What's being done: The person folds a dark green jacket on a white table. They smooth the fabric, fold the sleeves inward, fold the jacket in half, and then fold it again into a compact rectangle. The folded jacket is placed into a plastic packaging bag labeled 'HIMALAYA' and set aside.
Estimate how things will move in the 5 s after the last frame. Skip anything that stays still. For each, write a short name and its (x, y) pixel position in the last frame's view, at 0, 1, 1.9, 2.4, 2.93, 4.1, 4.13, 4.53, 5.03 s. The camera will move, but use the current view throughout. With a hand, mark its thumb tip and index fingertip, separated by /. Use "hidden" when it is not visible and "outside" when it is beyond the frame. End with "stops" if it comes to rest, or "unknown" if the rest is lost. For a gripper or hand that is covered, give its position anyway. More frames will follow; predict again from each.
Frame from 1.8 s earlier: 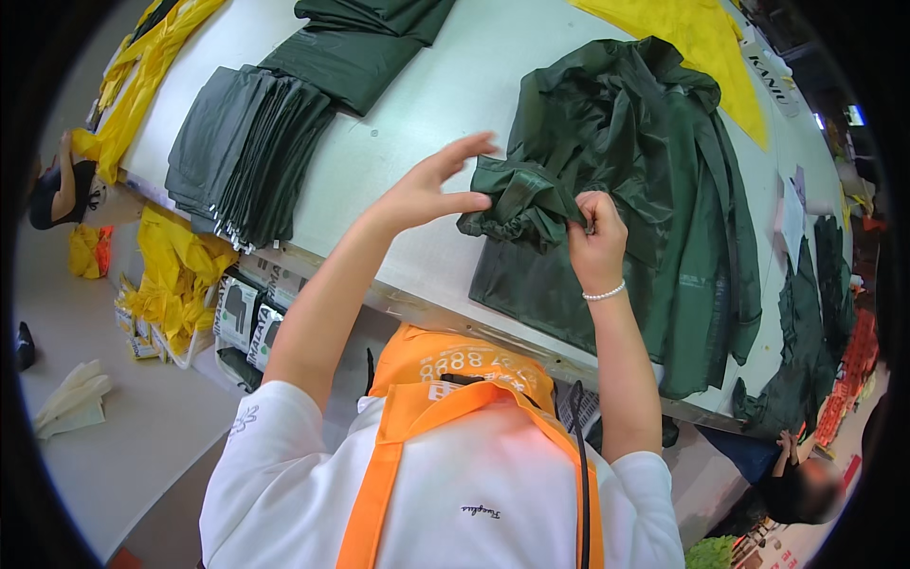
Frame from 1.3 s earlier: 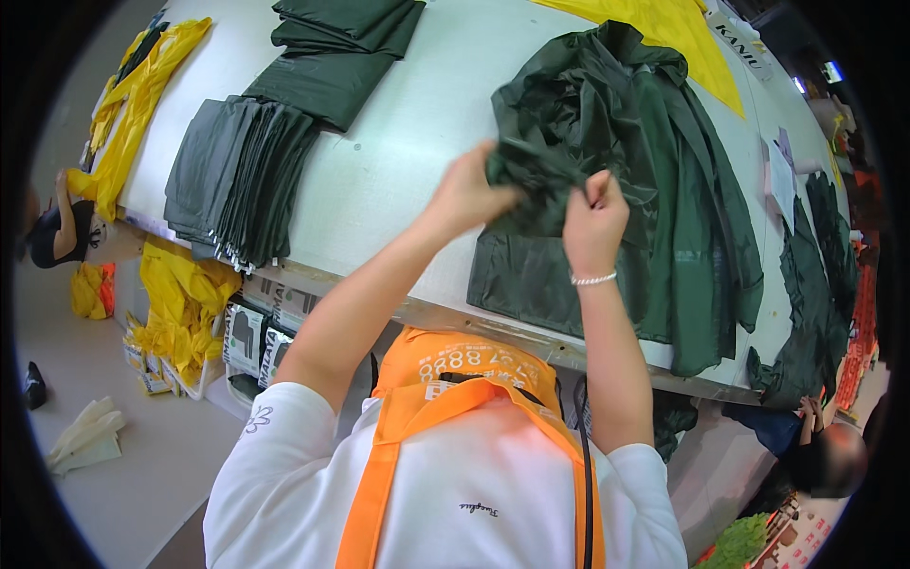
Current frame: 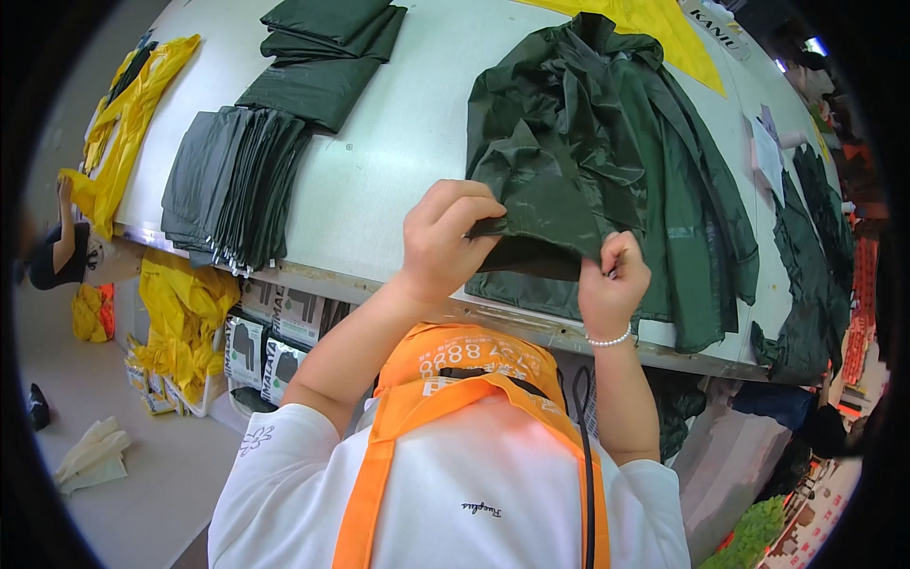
dark green jacket: (597, 178) (610, 194) (671, 240) (610, 226) (651, 246) (653, 233) stops
small thread snips: (614, 270) (578, 248) hidden hidden (701, 341) (710, 336) (709, 338) (698, 340) (698, 336)
left hand: (488, 226)/(495, 212) (492, 255)/(492, 250) (608, 241)/(615, 273) (564, 264)/(555, 263) (687, 346)/(700, 330) (692, 322)/(693, 318) stops
right hand: (588, 256)/(604, 265) (552, 256)/(570, 231) (672, 319)/(672, 303) (707, 343)/(709, 326) (696, 338)/(697, 335) (704, 334)/(705, 332) (704, 334)/(705, 332) (694, 335)/(697, 332) (695, 337)/(698, 331)

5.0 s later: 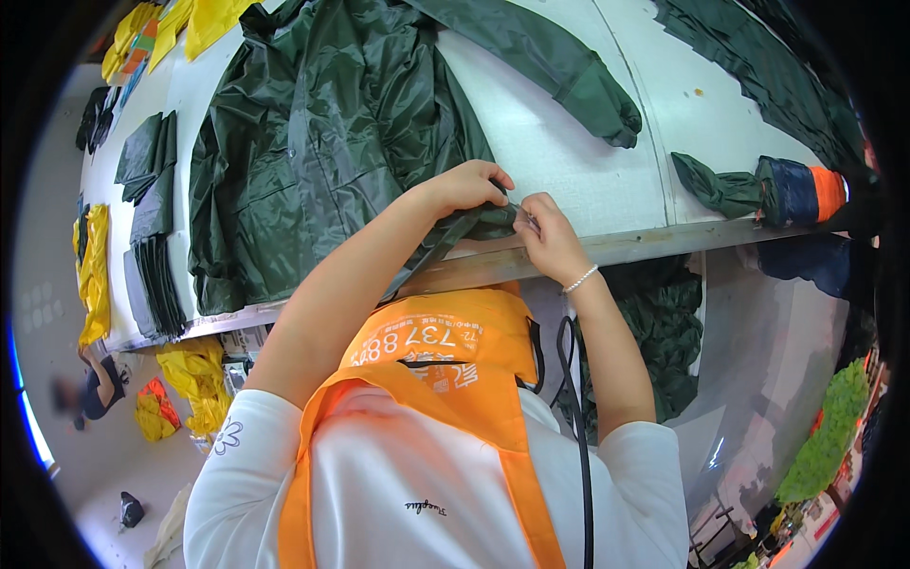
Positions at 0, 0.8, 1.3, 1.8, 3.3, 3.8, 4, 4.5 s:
dark green jacket: (336, 149) (340, 143) (338, 146) (337, 151) (336, 166) (327, 194) (320, 195) (300, 194)
small thread snips: (528, 218) (535, 218) (576, 211) (537, 219) (532, 222) (512, 238) (476, 233) (385, 222)
left hand: (503, 203)/(509, 192) (509, 199)/(509, 189) (507, 191)/(508, 182) (507, 188)/(507, 178) (442, 169)/(451, 161) (336, 302)/(340, 307) (331, 290)/(333, 293) (325, 232)/(324, 240)
right hand: (521, 222)/(523, 212) (532, 217)/(537, 212) (552, 213)/(552, 215) (530, 221)/(541, 214) (513, 225)/(525, 199) (496, 238)/(495, 231) (391, 303)/(380, 273) (367, 247)/(367, 243)

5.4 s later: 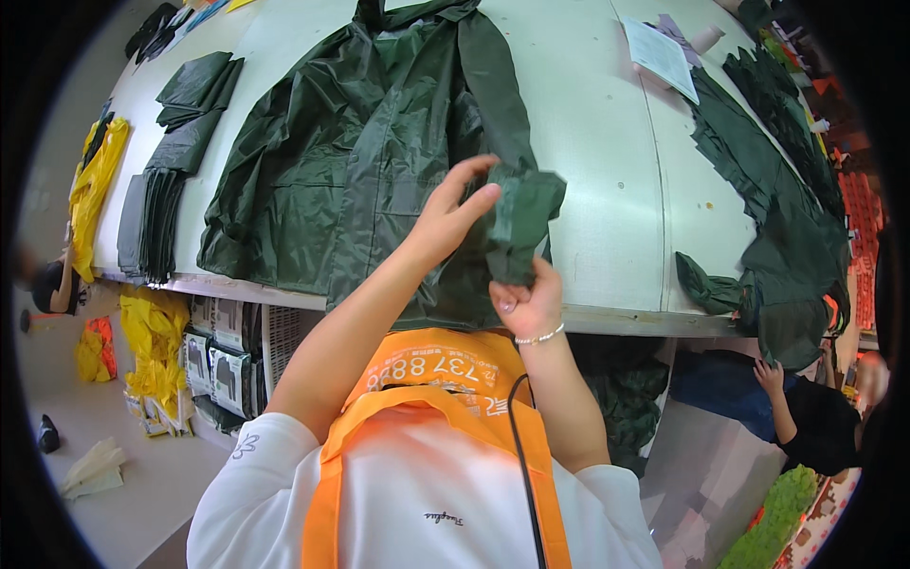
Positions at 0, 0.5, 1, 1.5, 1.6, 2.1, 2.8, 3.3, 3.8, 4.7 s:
dark green jacket: (384, 171) (392, 169) (387, 167) (396, 166) (393, 166) (387, 165) (392, 163) (404, 159) (406, 161) (418, 157)
small thread snips: (509, 241) (555, 239) (564, 183) (546, 199) (544, 197) hidden hidden (642, 250) (667, 278) (587, 249)
left hand: (492, 196)/(489, 171) (495, 217)/(508, 217) (503, 187)/(510, 196) (512, 184)/(523, 197) (510, 183)/(521, 196) (517, 168)/(525, 182) (548, 201)/(533, 198) (520, 197)/(503, 180) (532, 230)/(544, 209) (540, 235)/(541, 229)
right hand: (533, 248)/(523, 249) (532, 226)/(533, 207) (549, 192)/(553, 178) (542, 207)/(550, 196) (542, 207)/(550, 195) (547, 242)/(555, 213) (580, 166)/(595, 171) (602, 239)/(623, 238) (646, 248)/(661, 265) (586, 257)/(598, 249)

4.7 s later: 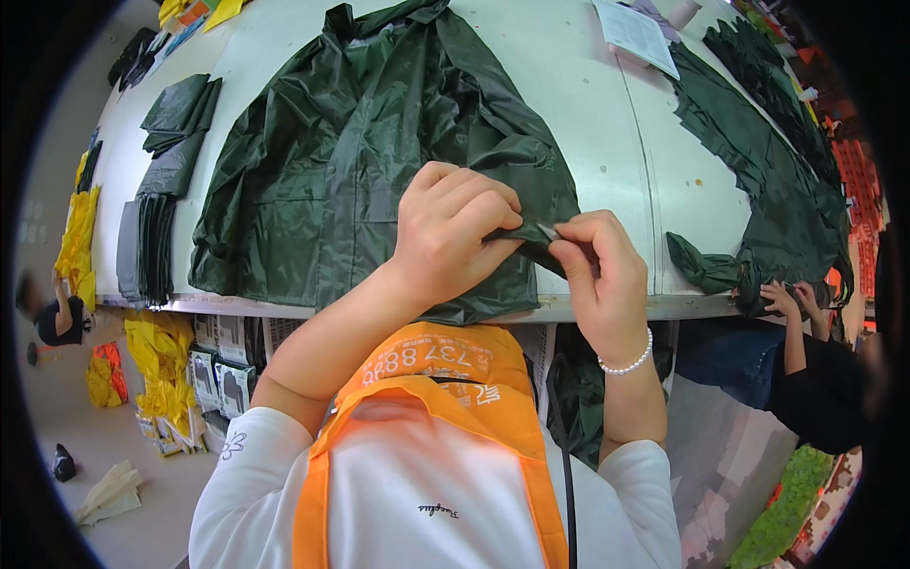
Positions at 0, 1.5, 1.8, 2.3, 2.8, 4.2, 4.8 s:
dark green jacket: (373, 164) (301, 175) (215, 223) (326, 220) (317, 237) (342, 227) (340, 231)
small thread snips: (557, 238) (646, 191) stops
left hand: (506, 228)/(501, 222) (205, 248)/(209, 246) (130, 262)/(132, 248) (315, 363)/(318, 348) (302, 315)/(322, 324) (359, 317)/(359, 329) (325, 325)/(327, 335)
right hand: (554, 246)/(567, 237) (553, 178)/(549, 180) (573, 151)/(557, 138) (365, 341)/(371, 346) (368, 343)/(371, 355) (364, 333)/(369, 338) (362, 341)/(359, 343)

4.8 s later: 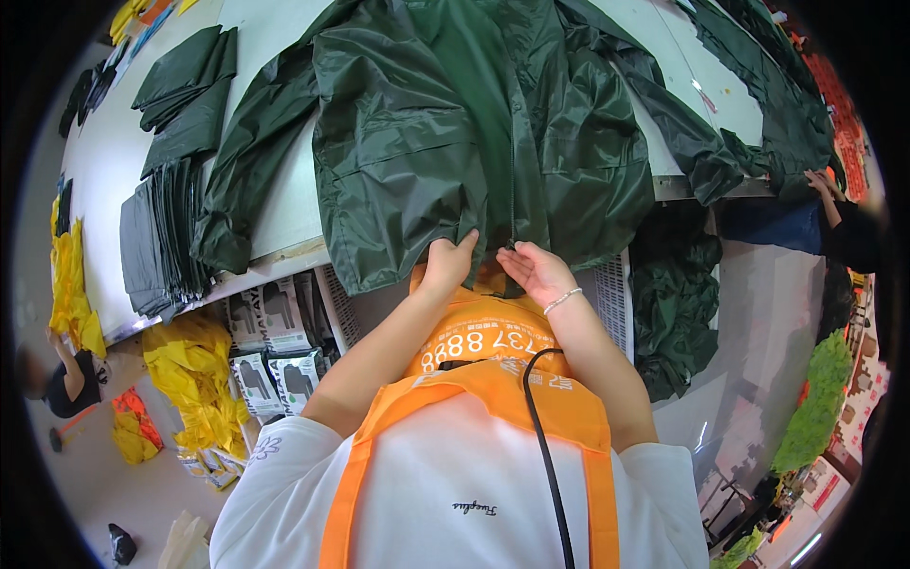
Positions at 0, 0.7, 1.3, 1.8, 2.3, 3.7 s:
dark green jacket: (481, 128) (480, 134) (479, 136) (478, 132) (483, 137) (464, 138)
left hand: (478, 233)/(477, 246) (495, 226)/(493, 232) (504, 227)/(495, 238) (501, 227)/(498, 233) (503, 239)/(494, 241) (506, 279)/(497, 262)
right hand: (520, 243)/(513, 248) (508, 239)/(508, 246) (508, 243)/(503, 246) (511, 239)/(508, 243) (513, 241)/(511, 246) (514, 273)/(514, 260)

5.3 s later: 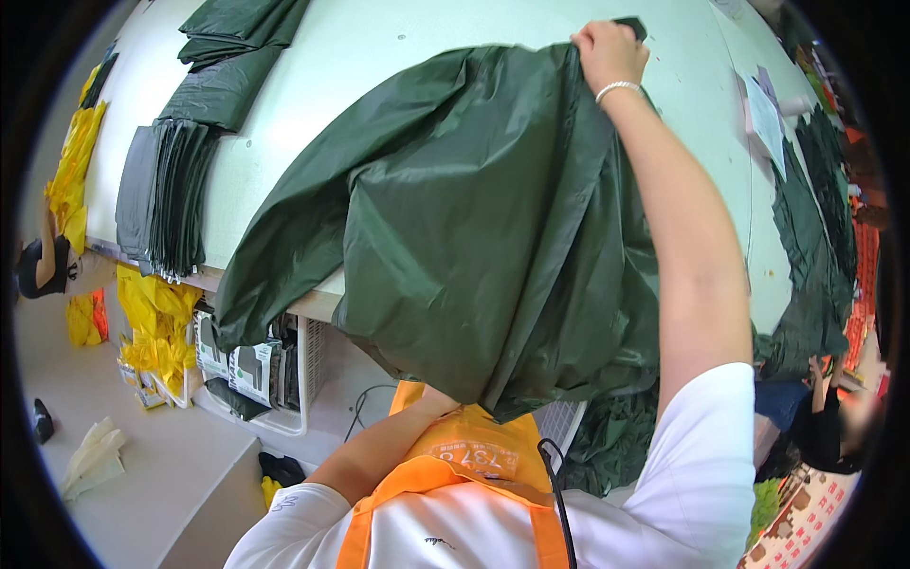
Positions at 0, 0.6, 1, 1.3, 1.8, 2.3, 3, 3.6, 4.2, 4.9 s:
dark green jacket: (491, 228) (519, 228) (519, 203) (531, 170) (515, 181) (523, 162) (510, 193) (509, 196) (504, 203) (503, 199)
left hand: (482, 401)/(480, 379) (515, 136)/(494, 128) (523, 111)/(495, 104) (514, 55)/(486, 44) (465, 74)/(468, 68) (490, 50)/(490, 43) (503, 130)/(471, 140) (518, 125)/(498, 147) (490, 125)/(491, 149) (480, 113)/(491, 139)
right hand: (580, 37)/(587, 43) (547, 141)/(552, 127) (544, 83)/(547, 77) (554, 16)/(564, 15) (583, 96)/(600, 98) (593, 50)/(597, 80) (540, 149)/(547, 148) (516, 137)/(524, 129) (513, 138)/(519, 133) (506, 133)/(513, 133)

